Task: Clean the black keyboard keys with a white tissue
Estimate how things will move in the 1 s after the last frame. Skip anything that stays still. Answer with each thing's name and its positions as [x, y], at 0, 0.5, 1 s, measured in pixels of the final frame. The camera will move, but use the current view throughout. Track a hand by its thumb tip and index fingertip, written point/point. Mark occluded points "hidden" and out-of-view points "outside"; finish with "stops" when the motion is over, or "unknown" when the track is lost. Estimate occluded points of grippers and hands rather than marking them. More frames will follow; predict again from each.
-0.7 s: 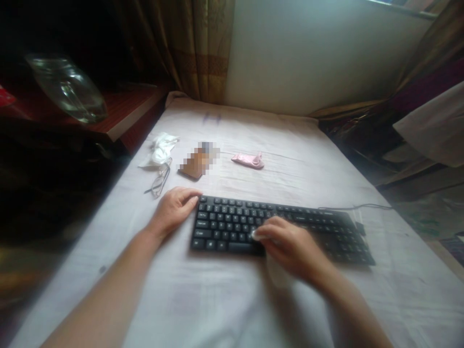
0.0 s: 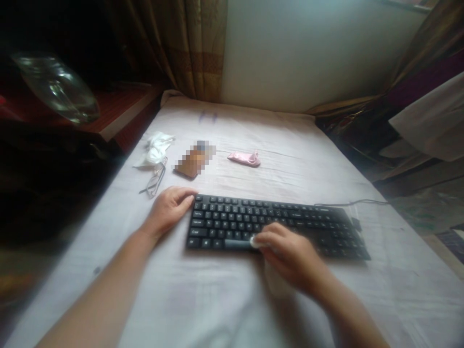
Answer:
white tissue: [273, 276] [250, 261] [268, 259]
right hand: [265, 244]/[254, 245] [244, 230]/[235, 230] [261, 227]/[252, 227]

